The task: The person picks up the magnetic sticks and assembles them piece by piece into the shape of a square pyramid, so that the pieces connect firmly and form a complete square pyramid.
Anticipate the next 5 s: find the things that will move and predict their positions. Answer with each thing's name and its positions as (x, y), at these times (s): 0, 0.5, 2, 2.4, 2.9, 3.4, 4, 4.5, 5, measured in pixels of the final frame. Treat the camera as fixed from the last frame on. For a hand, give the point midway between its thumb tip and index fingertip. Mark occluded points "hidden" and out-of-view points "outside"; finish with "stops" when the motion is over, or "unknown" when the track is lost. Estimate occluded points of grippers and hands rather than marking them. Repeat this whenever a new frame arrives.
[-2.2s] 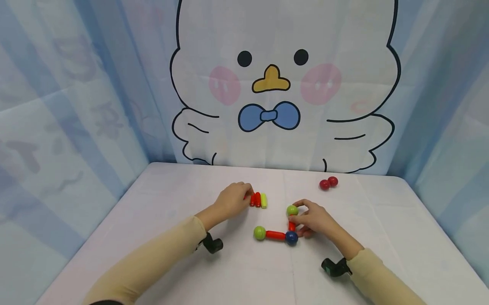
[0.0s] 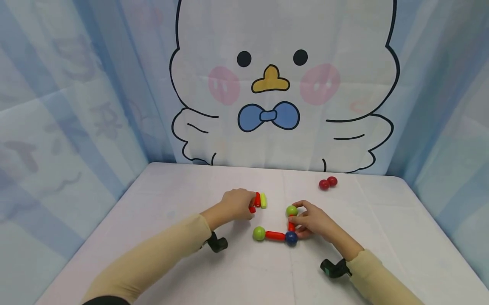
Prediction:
magnetic ball-and-stick frame: (289, 234) (289, 234) (288, 235) (291, 234) (290, 235) (284, 236) (279, 240) (275, 242) (282, 244)
red magnetic stick: (252, 209) (270, 211) (283, 211) (278, 211) (284, 210) (291, 215) (295, 226) (294, 232) (294, 232)
left hand: (253, 212) (271, 212) (282, 209) (292, 241) (292, 239) (284, 240) (275, 241) (267, 240) (281, 238)
right hand: (292, 213) (292, 213) (292, 206) (292, 205) (297, 207) (304, 215) (306, 224) (300, 232) (305, 224)

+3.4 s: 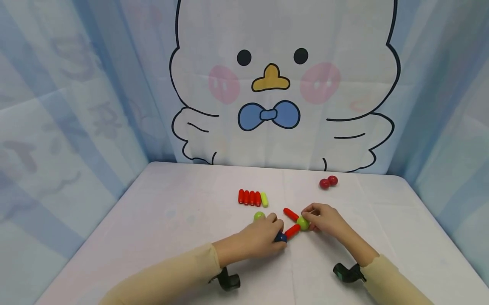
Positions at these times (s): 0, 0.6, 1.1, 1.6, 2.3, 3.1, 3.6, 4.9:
magnetic ball-and-stick frame: (284, 236) (280, 239) (276, 241) (282, 243) (281, 235) stops
red magnetic stick: (291, 214) (296, 225) (295, 231) (295, 231) (295, 227) stops
red magnetic ball: (324, 184) (324, 184) (324, 184) (324, 184) (324, 184) (324, 185) (323, 190) (310, 199)
left hand: (284, 240) (275, 240) (268, 239) (281, 238) (300, 244) stops
right hand: (304, 214) (306, 223) (300, 231) (305, 223) (328, 200) (327, 186) (324, 189) (312, 197)

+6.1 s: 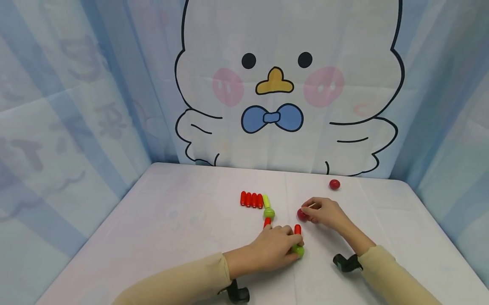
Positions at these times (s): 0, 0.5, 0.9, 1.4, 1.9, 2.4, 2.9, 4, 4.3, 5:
red magnetic stick: (243, 198) (243, 198) (243, 198) (243, 198) (243, 198) (243, 198) (243, 199) (244, 190) (257, 193) (281, 210)
red magnetic ball: (302, 214) (299, 217) (297, 220) stops
left hand: (300, 251) (301, 250) (301, 250) (301, 250) (288, 230) (253, 197) (242, 192) (246, 192) (260, 195) (280, 211)
right hand: (304, 209) (301, 210) (299, 212) (297, 218) (295, 223) stops

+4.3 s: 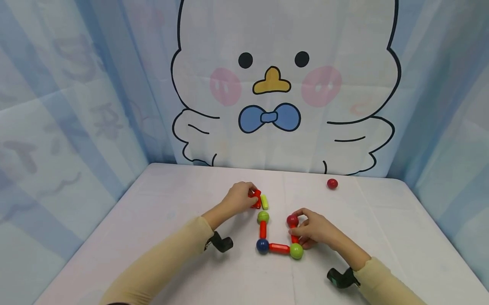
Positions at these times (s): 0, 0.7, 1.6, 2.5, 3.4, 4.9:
red magnetic stick: (254, 193) (279, 210) (282, 218) stops
red magnetic stick: (247, 199) (247, 199) (247, 199) hidden (247, 200) (257, 198)
left hand: (258, 195) (278, 211) (279, 217) (261, 198) (248, 196) (261, 198)

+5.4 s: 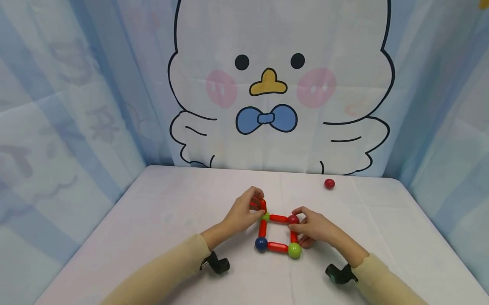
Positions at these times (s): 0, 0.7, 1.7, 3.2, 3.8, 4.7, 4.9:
red magnetic stick: (294, 236) (294, 234) (293, 245) (282, 243) stops
red magnetic stick: (279, 219) (277, 218) (295, 228) (295, 231) stops
red magnetic stick: (263, 206) (263, 207) (283, 204) (295, 205) stops
red magnetic stick: hidden hidden (251, 199) (256, 200) (264, 204) stops
red magnetic ball: (293, 220) hidden (304, 237) (298, 243) stops
left hand: (265, 203) (253, 198) (252, 198) (260, 199) (267, 202) (256, 197) (257, 195)
right hand: (292, 221) (278, 211) (288, 214) stops

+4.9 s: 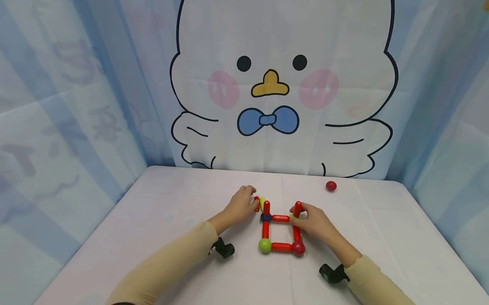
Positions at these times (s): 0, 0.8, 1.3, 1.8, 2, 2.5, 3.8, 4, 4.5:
red magnetic stick: (282, 247) (278, 241) (281, 240) (281, 239) (281, 239) (280, 240) (272, 225) stops
red magnetic stick: (296, 234) (299, 237) (302, 235) (302, 235) (302, 235) (302, 236) (289, 241) stops
red magnetic stick: (297, 209) (309, 216) (313, 214) (313, 214) (313, 214) (313, 216) (310, 235) stops
red magnetic stick: (267, 208) (280, 202) (283, 201) (283, 201) (283, 200) (283, 202) (302, 206) stops
red magnetic stick: (257, 203) (256, 205) (257, 206) (263, 214) (266, 217) (267, 222) (272, 203) stops
red magnetic ball: (299, 248) (292, 250) (296, 248) (296, 248) (295, 248) (295, 249) (273, 240) stops
left hand: (258, 197) (259, 203) (260, 206) (267, 213) (269, 216) (267, 228) (265, 204) stops
right hand: (292, 217) (304, 222) (306, 221) (306, 221) (307, 221) (312, 220) (308, 224) (307, 217) (303, 216)

